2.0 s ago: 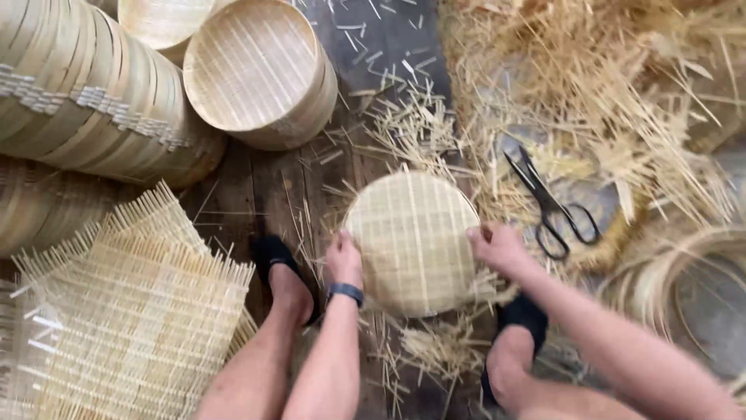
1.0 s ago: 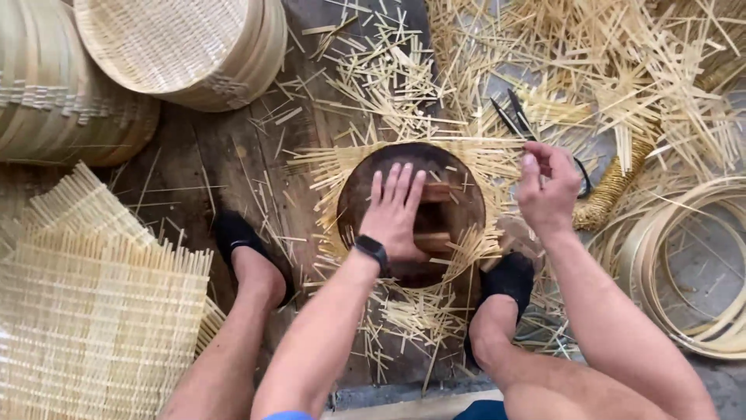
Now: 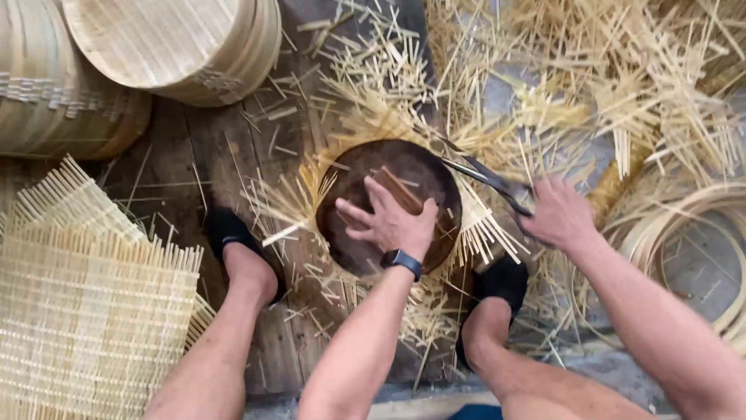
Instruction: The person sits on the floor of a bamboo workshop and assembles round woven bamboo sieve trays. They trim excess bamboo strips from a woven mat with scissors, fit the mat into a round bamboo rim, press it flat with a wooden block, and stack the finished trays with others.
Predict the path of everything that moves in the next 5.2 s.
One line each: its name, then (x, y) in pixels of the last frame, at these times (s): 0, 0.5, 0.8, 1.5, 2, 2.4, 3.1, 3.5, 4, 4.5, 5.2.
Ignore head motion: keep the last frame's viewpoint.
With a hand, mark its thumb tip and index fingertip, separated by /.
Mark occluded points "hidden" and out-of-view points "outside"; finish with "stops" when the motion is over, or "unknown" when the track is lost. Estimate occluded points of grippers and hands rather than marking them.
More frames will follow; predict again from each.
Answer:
black metal scissors: (504, 187) (491, 166) (503, 166) (474, 164) (472, 162) (481, 168) (483, 171) (489, 167) (490, 169) (492, 176) (466, 166)
round dark wooden mold: (389, 208) (398, 207) (399, 208) (400, 216) (394, 217) (394, 215) (391, 222) (393, 222) stops
round woven bamboo tray: (389, 208) (398, 207) (399, 208) (400, 216) (394, 217) (394, 215) (391, 222) (393, 222) stops
left hand: (435, 201)/(367, 175) (441, 224)/(389, 168) (432, 241)/(404, 171) (412, 259)/(424, 192) (395, 252)/(424, 211) (388, 253)/(419, 230) (415, 245)/(385, 203) (428, 237)/(380, 189) (415, 265)/(404, 197) (416, 258)/(388, 192) (433, 265)/(406, 192)
right hand: (505, 204)/(534, 191) (506, 176)/(530, 170) (520, 170)/(539, 175) (509, 168)/(518, 171) (507, 164)/(512, 159) (502, 168)/(512, 161) (513, 178)/(518, 166) (517, 173)/(524, 171) (511, 178)/(524, 172) (512, 180)/(530, 174) (474, 182)/(496, 159)

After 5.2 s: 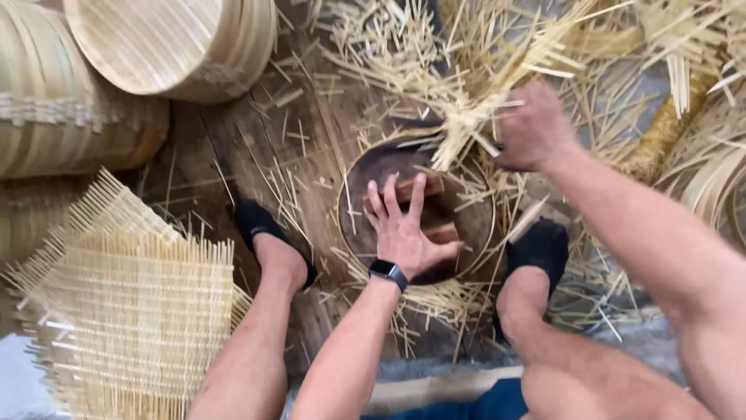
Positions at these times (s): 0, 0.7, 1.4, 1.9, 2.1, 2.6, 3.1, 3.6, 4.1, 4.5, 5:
black metal scissors: (484, 136) (488, 124) (599, 75) stops
round dark wooden mold: (415, 210) (417, 209) (423, 223) (427, 222) (419, 213) (415, 211) (410, 180) (411, 196) (424, 182) (488, 230) (478, 179)
round woven bamboo tray: (415, 210) (417, 209) (424, 221) (427, 221) (419, 213) (414, 211) (410, 180) (411, 198) (412, 184) (368, 194) (368, 191)
left hand: (458, 246)/(419, 174) (452, 207)/(430, 180) (405, 143)/(397, 146) (380, 147)/(374, 151) (344, 198)/(339, 199) (354, 234)/(353, 243) (405, 250)/(399, 252) (395, 250)/(395, 260) (356, 223)/(350, 188) (317, 177)/(325, 149) (262, 140)/(285, 161)
right hand: (500, 149)/(524, 119) (511, 137)/(531, 124) (506, 181)/(513, 173) (485, 199)/(497, 190) (487, 205)/(495, 205) (493, 209)/(500, 205) (490, 196)/(496, 196) (471, 196)/(492, 165) (398, 214)/(415, 175) (519, 223)/(506, 195) (488, 246)/(467, 219)

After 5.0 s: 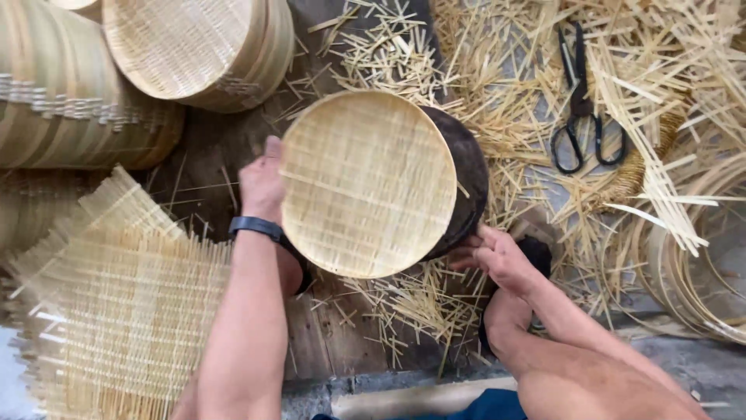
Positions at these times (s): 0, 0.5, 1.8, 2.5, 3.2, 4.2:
round dark wooden mold: (464, 181) hidden (388, 183) (388, 183) hidden hidden
round woven bamboo tray: (367, 184) (406, 178) (133, 29) (164, 80) stops
square woven bamboo mat: (134, 313) (134, 313) (134, 313) (78, 324) (390, 197) (399, 177)
square woven bamboo mat: (117, 204) (117, 204) (117, 204) (113, 244) (179, 226) (179, 226)
left hand: (273, 138)/(290, 161) (472, 226)/(460, 193) (220, 85)/(198, 65) (98, 257)/(113, 267) (492, 244)/(470, 208) (408, 255)/(427, 206)
right hand: (471, 249)/(453, 225) (501, 245)/(492, 231) (488, 245)/(487, 237) (480, 232)/(479, 225) (484, 185)/(482, 184) (485, 172)/(492, 161)

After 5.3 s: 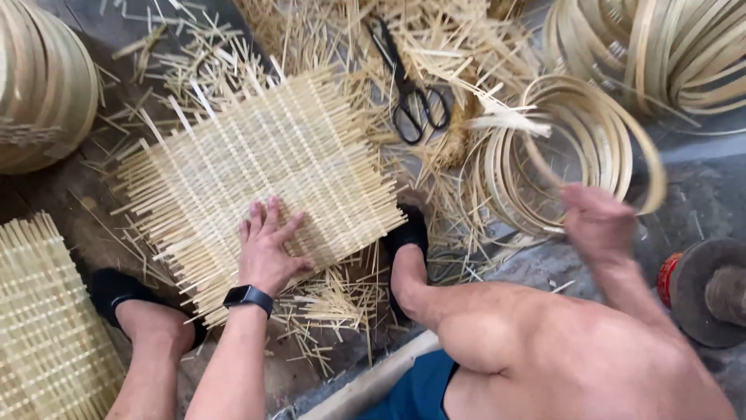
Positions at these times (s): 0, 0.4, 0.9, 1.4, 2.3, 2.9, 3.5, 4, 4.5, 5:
square woven bamboo mat: (266, 187) (264, 202) stops
thin bamboo rim hoop: (592, 146) (487, 67) (311, 135) (251, 155) (328, 212) (272, 160) (291, 188) (293, 182) stops
left hand: (312, 265)/(302, 213) (294, 166)/(275, 141) (108, 196)/(161, 176) (100, 240)/(129, 241) (189, 232)/(209, 259) (146, 231)/(177, 235) (200, 232)/(193, 225) (221, 232)/(209, 225) (226, 232)/(217, 230) (224, 237)/(217, 235)
right hand: (571, 191)/(567, 191) (727, 26)/(724, 74) (391, 8)/(366, 1) (337, 108)/(325, 112) (331, 100)/(350, 129) (363, 110)/(341, 134) (350, 155)/(350, 140) (349, 152)/(354, 141) (351, 146)/(356, 138) (359, 150)/(365, 145)

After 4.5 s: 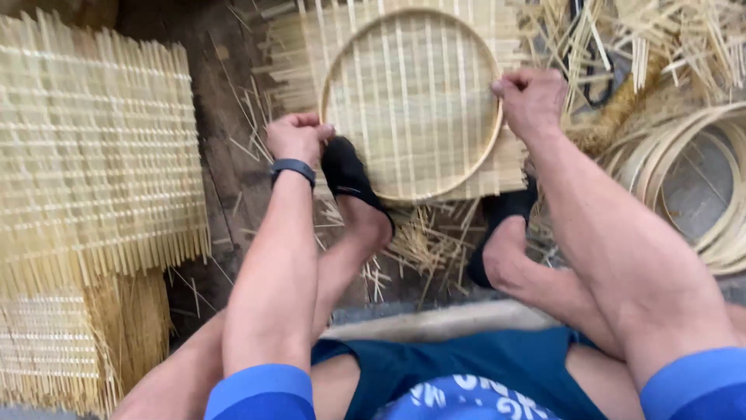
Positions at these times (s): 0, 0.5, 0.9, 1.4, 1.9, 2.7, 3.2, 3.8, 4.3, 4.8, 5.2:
round dark wooden mold: hidden hidden hidden hidden hidden hidden hidden hidden (413, 131) (427, 126) (427, 131)
square woven bamboo mat: (402, 99) (402, 99) (422, 95) (418, 93) (415, 115) (417, 121) (405, 94) (428, 73) (408, 137) (419, 129) (418, 135)
thin bamboo rim hoop: (411, 105) (409, 107) (426, 106) (415, 105) (412, 123) (416, 125) (405, 94) (428, 73) hidden hidden hidden
left hand: (328, 126)/(320, 120) (326, 130)/(318, 125) (406, 22)/(400, 1) outside (396, 7)/(381, 26) (355, 26)/(351, 62) (296, 91)/(301, 107) (300, 88)/(318, 86) (312, 87)/(315, 89) (411, 142)/(361, 114) (404, 145)/(373, 97)
right hand: (495, 85)/(501, 80) (497, 94)/(502, 92) (393, 200)/(395, 141) (433, 33)/(426, 1) (447, 8)/(443, 14) (484, 24)/(484, 52) (606, 51)/(607, 45) (547, 76)/(533, 92) (515, 119)/(510, 122) (436, 122)/(424, 74) (506, 96)/(511, 76)

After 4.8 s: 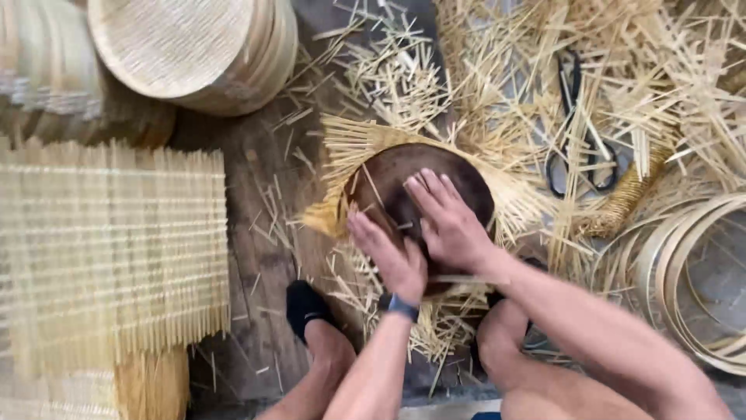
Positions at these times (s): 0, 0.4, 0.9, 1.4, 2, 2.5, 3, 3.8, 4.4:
black metal scissors: (575, 126) (575, 126) (575, 126) (565, 118) (495, 192) (468, 160) (491, 144) (520, 180) (524, 163)
round dark wooden mold: (420, 216) (424, 214) (406, 204) (401, 203) (395, 199) (400, 202) (411, 203) (411, 207) (412, 215)
square woven bamboo mat: (417, 210) (420, 211) (403, 200) (399, 200) (398, 196) (403, 198) (408, 202) (408, 211) (408, 219)
left hand: (408, 226)/(356, 207) (404, 227)/(368, 189) (436, 218)/(406, 178) (427, 222)/(400, 176) (426, 225)/(407, 173) (428, 226)/(410, 173) (423, 240)/(430, 185) (425, 241)/(438, 196) (413, 247)/(439, 206)
right hand: (428, 213)/(410, 173) (504, 176)/(507, 158) (704, 75)/(705, 49) (551, 166)/(581, 149) (508, 216)/(532, 211) (499, 173)/(527, 159) (504, 168)/(523, 159) (521, 205)/(540, 195) (524, 177)/(543, 175)

